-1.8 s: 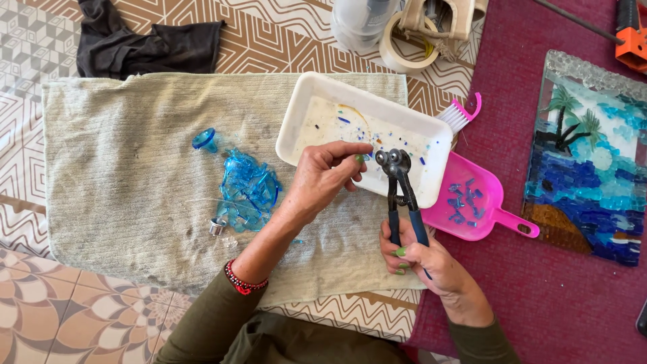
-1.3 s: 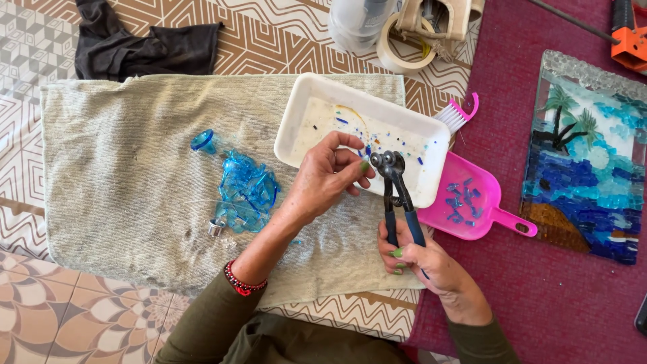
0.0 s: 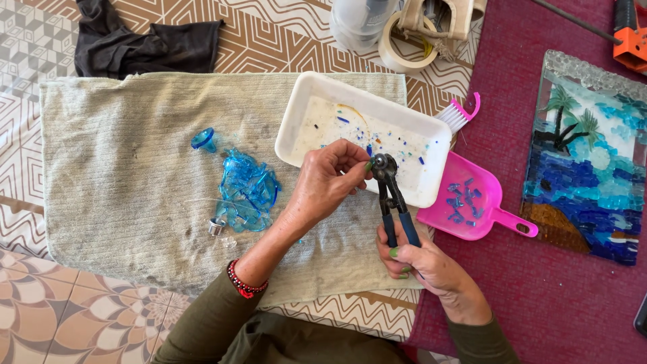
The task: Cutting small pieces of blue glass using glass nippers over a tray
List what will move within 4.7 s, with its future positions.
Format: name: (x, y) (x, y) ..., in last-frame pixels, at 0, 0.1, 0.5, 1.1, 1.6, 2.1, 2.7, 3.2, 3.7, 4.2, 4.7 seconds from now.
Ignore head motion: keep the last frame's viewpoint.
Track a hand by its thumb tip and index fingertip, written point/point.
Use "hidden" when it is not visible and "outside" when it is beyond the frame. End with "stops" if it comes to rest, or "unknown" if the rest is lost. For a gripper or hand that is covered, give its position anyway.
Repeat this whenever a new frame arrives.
wheeled glass nippers with blue handles: (392, 201) (392, 202) (392, 202) (394, 202) (393, 203) (394, 202) (412, 196) (404, 216) (390, 297) (391, 267) (418, 231)
left hand: (368, 165)/(367, 162) (368, 165)/(367, 162) (368, 166)/(367, 162) (369, 165)/(369, 163) (369, 167)/(370, 165) (370, 167)/(370, 163) (364, 160)/(375, 153) (368, 161)/(370, 151) (471, 189)/(481, 169) (242, 157)/(292, 96) (273, 227)/(269, 228)
right hand: (391, 253)/(379, 238) (389, 254)/(378, 238) (387, 253)/(380, 240) (394, 254)/(384, 240) (396, 258)/(380, 241) (393, 253)/(385, 242) (408, 248)/(392, 231) (396, 278)/(383, 252) (420, 336)/(389, 321) (404, 318)/(371, 303) (407, 296)/(390, 274)

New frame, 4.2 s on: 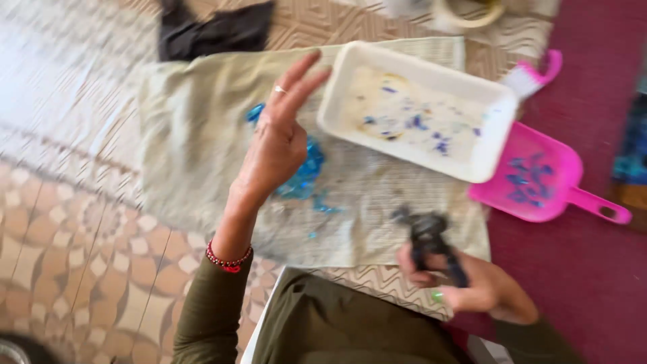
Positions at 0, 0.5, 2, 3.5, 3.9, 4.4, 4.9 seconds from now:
wheeled glass nippers with blue handles: (432, 246) (460, 207) (442, 181) (436, 181) (435, 182) (436, 182) (448, 176)
left hand: (286, 134)/(329, 72) (316, 201)/(312, 202) (408, 148)/(407, 140) (410, 144)/(416, 138) (412, 145)/(415, 138) (414, 144)/(417, 137) (413, 138)/(422, 123)
right hand: (441, 297)/(409, 280) (444, 274)/(428, 252) (435, 239)/(420, 215) (431, 236)/(422, 220) (428, 237)/(418, 222) (430, 236)/(422, 221) (440, 230)/(432, 216)

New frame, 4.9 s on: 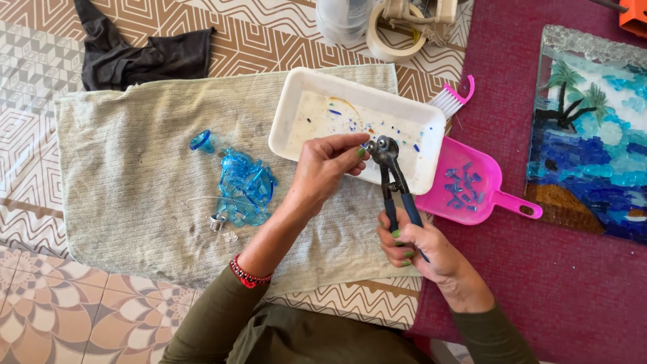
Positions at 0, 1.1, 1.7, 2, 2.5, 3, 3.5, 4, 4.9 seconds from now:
wheeled glass nippers with blue handles: (394, 186) (395, 184) (394, 187) (391, 187) (386, 191) stops
left hand: (360, 152)/(367, 138) (363, 146)/(364, 147) (359, 153)/(357, 143) (355, 153)/(357, 146) (356, 156)/(360, 148) stops

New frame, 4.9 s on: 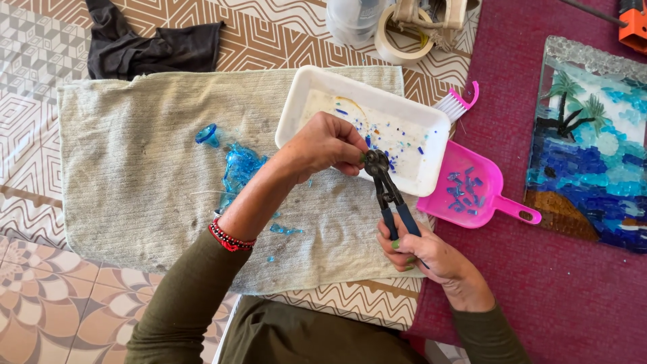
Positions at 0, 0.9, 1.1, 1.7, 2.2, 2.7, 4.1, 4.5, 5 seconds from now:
wheeled glass nippers with blue handles: (388, 195) (413, 181) (447, 180) (490, 210) (451, 207) (445, 206) (413, 210) (411, 210) (398, 208)
small blue glass shard: (366, 157) (373, 139) hidden hidden hidden hidden hidden hidden hidden
left hand: (363, 158)/(367, 152) (369, 147)/(373, 133) (384, 149)/(395, 137) (384, 146)/(396, 135) (276, 249)/(265, 251) (275, 239)/(264, 252) (315, 196)/(316, 204) (322, 202)/(324, 198) (329, 190)/(324, 174)
right hand: (393, 247)/(383, 236) (407, 235)/(396, 220) (428, 240)/(413, 215) (468, 282)/(446, 256) (438, 273)/(414, 249) (433, 272)/(412, 250) (413, 271)/(396, 252) (409, 275)/(385, 245) (397, 263)/(379, 242)

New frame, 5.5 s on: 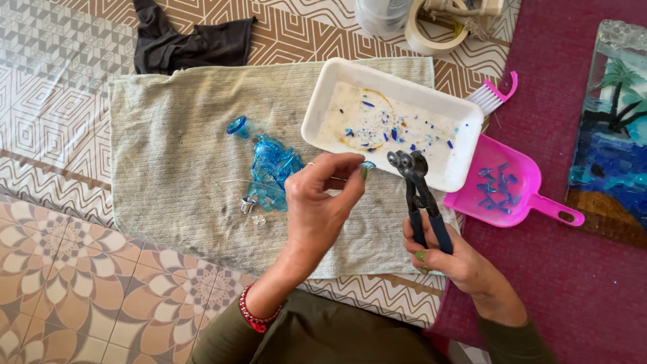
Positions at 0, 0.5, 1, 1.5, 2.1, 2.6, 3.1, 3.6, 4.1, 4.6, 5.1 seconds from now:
wheeled glass nippers with blue handles: (421, 199) (414, 204) (410, 206) (405, 209) (406, 208) (405, 210) stops
small curved blue glass shard: (368, 165) (378, 166) (379, 167) (385, 168) (380, 169) (374, 172) (376, 172) (379, 172) (372, 173) stops
left hand: (362, 171)/(360, 161) (372, 170)/(374, 162) (374, 170)/(374, 166) (382, 171)/(379, 171) (378, 176)/(377, 174) (381, 183)/(379, 154) (379, 181)/(381, 161) (378, 177)/(380, 166) (381, 185)/(383, 156) (379, 181)/(381, 160) (380, 185)/(382, 155)
right hand: (417, 258)/(404, 237) (414, 258)/(401, 240) (412, 261)/(400, 241) (412, 264)/(397, 244) (412, 259)/(403, 248) (419, 268)/(400, 251) stops

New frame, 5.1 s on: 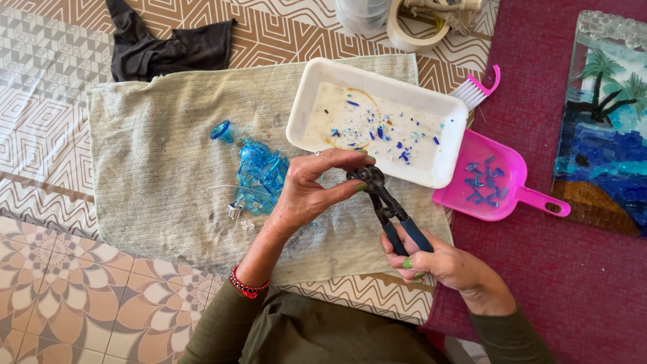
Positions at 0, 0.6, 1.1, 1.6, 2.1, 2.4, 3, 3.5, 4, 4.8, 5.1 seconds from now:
wheeled glass nippers with blue handles: (388, 210) (390, 208) (389, 208) (388, 210) (387, 212) (386, 212) (386, 213) (386, 218) (400, 204) (392, 207) (392, 207)
small curved blue glass shard: (355, 175) (360, 170) (361, 169) (356, 172) (355, 172) (355, 174) (360, 179) (355, 170) (355, 159) (365, 171) (365, 172)
left hand: (365, 185)/(365, 155) (366, 181)/(361, 147) (359, 176)/(347, 127) (353, 173)/(351, 123) (348, 173)/(351, 120) (350, 175)/(359, 124) (357, 185)/(363, 166) (352, 174)/(350, 163) (351, 166)/(347, 150) (361, 182)/(361, 117) (361, 184)/(360, 117)
right hand: (406, 267)/(386, 251) (409, 266)/(386, 249) (407, 269)/(375, 246) (405, 265)/(374, 251) (403, 267)/(375, 256) (401, 264)/(378, 260) (403, 264)/(382, 258) (405, 269)/(383, 264) (411, 258)/(389, 248) stops

